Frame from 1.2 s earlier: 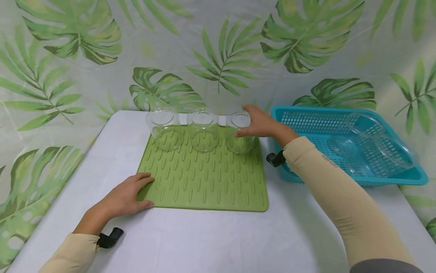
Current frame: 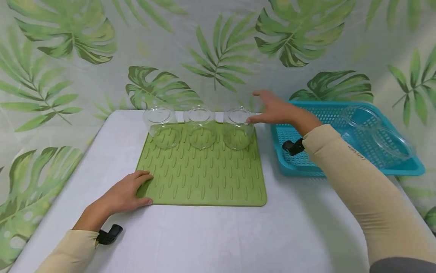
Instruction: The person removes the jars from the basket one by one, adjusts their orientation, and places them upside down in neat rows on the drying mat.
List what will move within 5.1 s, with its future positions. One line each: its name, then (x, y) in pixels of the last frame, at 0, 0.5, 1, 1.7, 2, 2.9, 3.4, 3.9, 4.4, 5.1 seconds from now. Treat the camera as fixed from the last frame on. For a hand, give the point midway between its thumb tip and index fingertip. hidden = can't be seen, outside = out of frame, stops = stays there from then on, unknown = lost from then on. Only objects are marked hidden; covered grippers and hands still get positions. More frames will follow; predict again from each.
clear plastic jar: (381, 149) (381, 149) (381, 149) (381, 149) (381, 149) (374, 149) (371, 149) (384, 143) (389, 131) (356, 116)
right hand: (252, 107) (295, 103) (348, 107) (384, 125) (390, 134) unknown

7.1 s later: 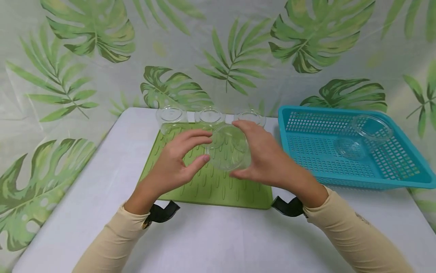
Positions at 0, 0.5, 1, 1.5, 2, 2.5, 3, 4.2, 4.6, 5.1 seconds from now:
clear plastic jar: (229, 147) (218, 157) (220, 157) (219, 160) (222, 163) (221, 165) (214, 158) (215, 153) (215, 152) (200, 146)
left hand: (214, 149) (223, 152) (223, 153) (219, 156) (211, 158) (199, 156) (194, 149) (182, 161) (160, 170) (155, 182)
right hand: (233, 149) (222, 157) (222, 159) (222, 163) (229, 167) (232, 166) (242, 151) (233, 147) (226, 146) (203, 140)

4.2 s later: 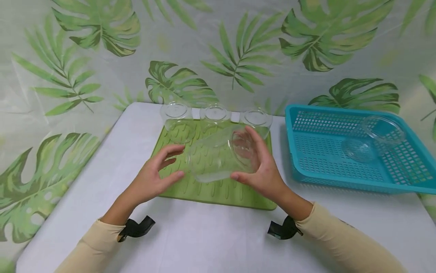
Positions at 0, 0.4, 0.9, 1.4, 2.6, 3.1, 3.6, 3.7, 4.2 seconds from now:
clear plastic jar: (221, 154) (221, 152) (206, 146) (185, 156) (172, 155) stops
left hand: (187, 160) (164, 168) (159, 179) (157, 181) (159, 183) unknown
right hand: (240, 147) (233, 146) (209, 139) (186, 146) (172, 144) (169, 144) (169, 144) (170, 144) (173, 142)

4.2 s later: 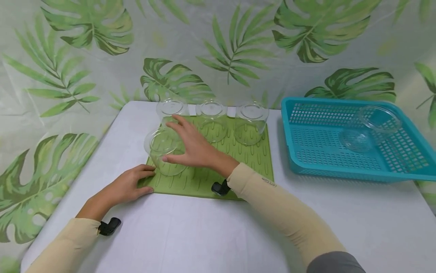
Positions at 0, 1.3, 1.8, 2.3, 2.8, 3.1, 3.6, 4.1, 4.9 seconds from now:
clear plastic jar: (370, 128) (370, 128) (370, 128) (370, 128) (371, 129) (371, 129) (370, 128) (367, 122) (375, 110)
right hand: (168, 139) (302, 99) (368, 85) (385, 108) (384, 121) (384, 120) (383, 118) (383, 111) (385, 97)

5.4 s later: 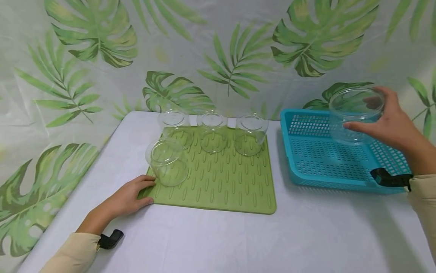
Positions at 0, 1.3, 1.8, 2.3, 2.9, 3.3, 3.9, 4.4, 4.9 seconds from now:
clear plastic jar: (355, 114) (303, 119) (263, 138) (246, 152) (244, 156) (241, 157) (239, 159) (232, 162) (230, 164)
right hand: (361, 104) (309, 116) (269, 137) (252, 152) (249, 156) (247, 156) (243, 160) (236, 163) (234, 164)

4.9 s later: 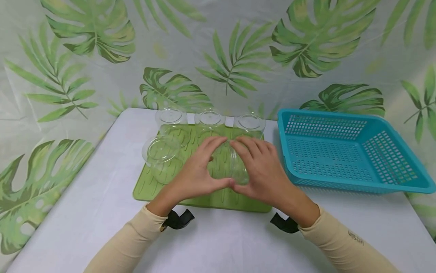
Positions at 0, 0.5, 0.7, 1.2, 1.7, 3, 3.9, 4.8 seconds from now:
clear plastic jar: (228, 162) (228, 163) (229, 164) (234, 167) (238, 167) (241, 158) (287, 165) (277, 158)
left hand: (234, 159) (232, 162) (231, 163) (225, 165) (219, 163) (215, 152) (140, 186) (150, 178)
right hand: (232, 162) (231, 164) (235, 168) (242, 173) (247, 170) (267, 156) (300, 167) (284, 158)

